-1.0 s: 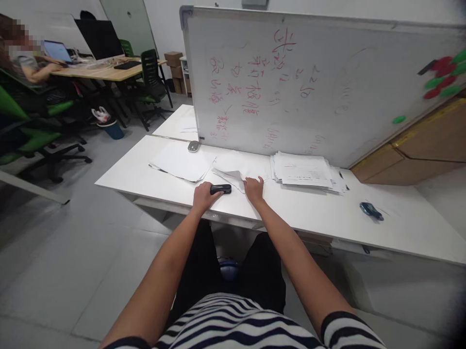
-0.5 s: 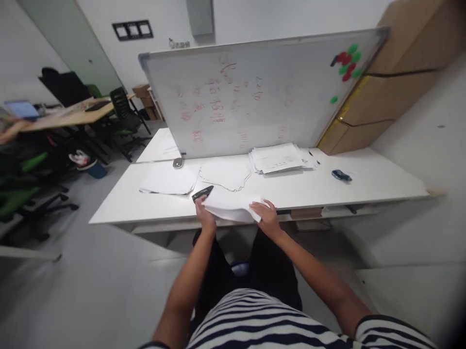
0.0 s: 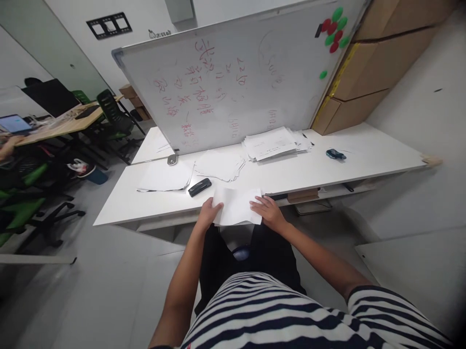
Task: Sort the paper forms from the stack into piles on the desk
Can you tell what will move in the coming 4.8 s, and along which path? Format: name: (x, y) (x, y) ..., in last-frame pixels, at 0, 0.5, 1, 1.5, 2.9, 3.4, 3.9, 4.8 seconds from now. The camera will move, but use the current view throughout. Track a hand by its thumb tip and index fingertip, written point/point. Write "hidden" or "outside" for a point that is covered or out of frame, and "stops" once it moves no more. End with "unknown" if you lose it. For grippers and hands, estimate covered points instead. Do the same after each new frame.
black stapler: (199, 187) (199, 187) (199, 187) (199, 187) (205, 196) (207, 195) (209, 194) (209, 189)
set of white paper forms: (237, 207) (253, 173) (237, 177) (239, 189) (235, 212) (229, 209) (230, 210) (256, 187)
left hand: (224, 202)/(221, 201) (225, 183)/(223, 180) (220, 191)/(217, 194) (220, 196)/(223, 194) (206, 184)/(204, 197) (208, 187)/(208, 195) (212, 190)/(210, 189) (207, 183)/(207, 190)
right hand: (259, 211)/(248, 208) (263, 176)/(285, 152) (243, 187)/(242, 185) (250, 197)/(252, 192) (253, 218)/(249, 218) (242, 208)/(241, 208) (243, 210)/(242, 208) (273, 197)/(271, 193)

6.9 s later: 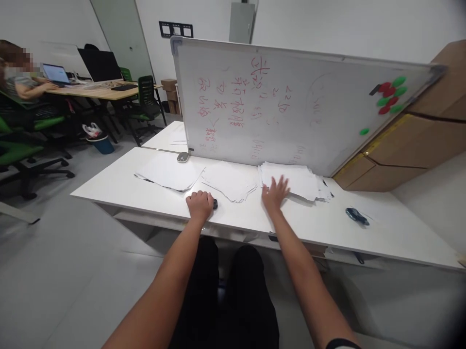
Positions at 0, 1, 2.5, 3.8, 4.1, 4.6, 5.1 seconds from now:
set of white paper forms: (232, 180) (232, 180) (233, 182) (250, 199) stops
left hand: (210, 193)/(209, 198) (210, 192)/(209, 197) (210, 193)/(209, 199) (232, 200)/(231, 199) (234, 204)/(229, 196) (232, 207)/(229, 202) (236, 208)/(234, 203)
right hand: (266, 183)/(272, 175) (234, 196)/(235, 191) (230, 197)/(226, 197) (270, 208)/(270, 203) (271, 206)/(270, 203) (268, 210)/(273, 204) (272, 203)/(272, 196)

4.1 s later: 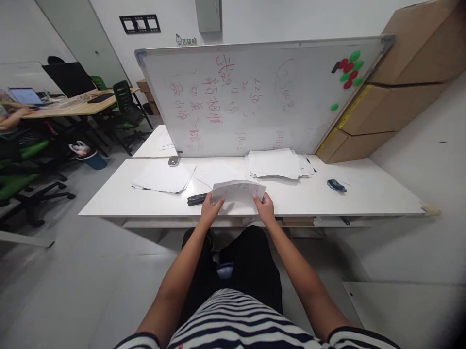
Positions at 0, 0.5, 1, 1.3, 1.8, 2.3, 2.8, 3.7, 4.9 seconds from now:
set of white paper forms: (239, 192) (239, 193) (238, 191) (240, 197) (241, 225) (237, 215) (230, 216) (227, 217) (224, 208)
left hand: (223, 199)/(219, 192) (222, 201)/(220, 197) (226, 201)/(225, 197) (227, 202)/(226, 200) (212, 210)/(208, 200) (209, 204)/(208, 197) (208, 204)/(207, 197) (215, 185)/(213, 187) (214, 187)/(212, 184)
right hand: (256, 194)/(256, 192) (254, 198)/(259, 191) (256, 191)/(257, 185) (252, 198)/(253, 194) (255, 230)/(256, 226) (251, 220)/(252, 217) (242, 220)/(243, 216) (241, 213)/(240, 212) (253, 207)/(233, 202)

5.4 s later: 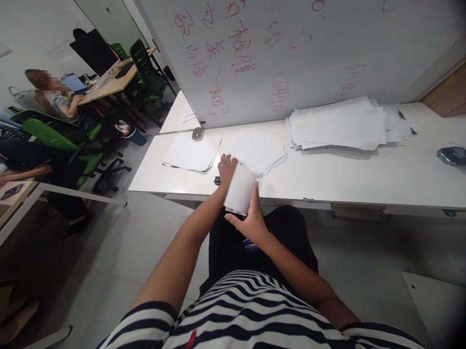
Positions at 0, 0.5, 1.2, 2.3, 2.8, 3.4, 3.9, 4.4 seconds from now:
set of white paper forms: (240, 189) (255, 196) (350, 111) (332, 127) stops
set of white paper forms: hidden hidden (251, 155) (246, 156) (245, 160) (246, 161) (255, 149) (258, 147)
right hand: (228, 215)/(255, 185) (271, 211)/(269, 210) (387, 110)/(385, 116) (255, 172)/(258, 166) (260, 171)/(259, 168) (263, 166)/(262, 165) (273, 160)/(271, 160) (274, 159)/(271, 160)

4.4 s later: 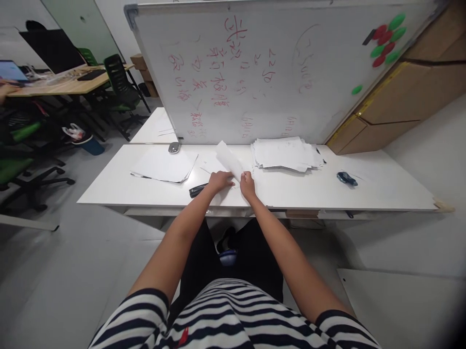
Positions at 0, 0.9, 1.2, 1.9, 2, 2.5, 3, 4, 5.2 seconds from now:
black stapler: (198, 190) (198, 190) (198, 190) (198, 190) (198, 190) (198, 190) (198, 190) (206, 188) (207, 194)
set of white paper forms: (232, 163) (228, 175) (228, 166) (240, 186) (243, 185) (247, 195) (240, 198) (247, 216) (231, 215)
left hand: (234, 184)/(233, 177) (233, 176)/(231, 176) (234, 167)/(233, 171) (217, 169)/(218, 162) (218, 187)/(206, 171) (232, 196)/(229, 189) (225, 200)/(224, 196) (208, 190)/(204, 186) (210, 198)/(209, 191)
right hand: (244, 174)/(242, 175) (236, 184)/(236, 173) (234, 184)/(236, 171) (255, 192)/(251, 186) (262, 200)/(256, 195) (268, 198)/(268, 194) (259, 203)/(261, 198) (263, 228)/(262, 223) (249, 224)/(245, 220)

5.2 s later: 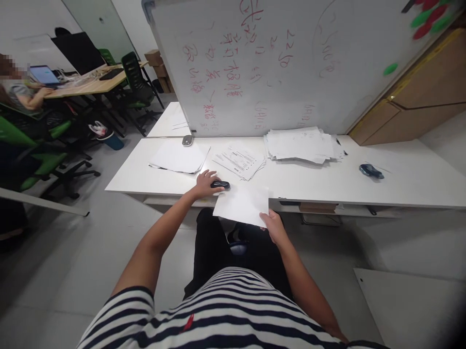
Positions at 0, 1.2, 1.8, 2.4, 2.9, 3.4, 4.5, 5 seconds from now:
black stapler: (219, 184) (223, 186) (223, 183) (223, 182) (223, 182) (222, 180) (209, 182) (209, 182)
set of white paper forms: (242, 205) (257, 197) (296, 154) (299, 144) stops
set of white paper forms: (239, 160) (239, 160) (239, 160) (239, 160) (233, 160) (237, 155) (280, 163) (281, 177)
left hand: (222, 188)/(221, 181) (230, 191)/(224, 184) (230, 187)/(224, 181) (230, 186)/(223, 182) (230, 186)/(223, 181) (229, 185)/(222, 180) (241, 169)/(238, 167) (246, 166)/(244, 160)
right hand: (261, 214)/(257, 210) (283, 200)/(282, 201) (321, 164)/(317, 168) (242, 170)/(248, 159) (244, 169)/(242, 164) (254, 164)/(255, 160) (292, 175)/(289, 176) (294, 190)/(292, 188)

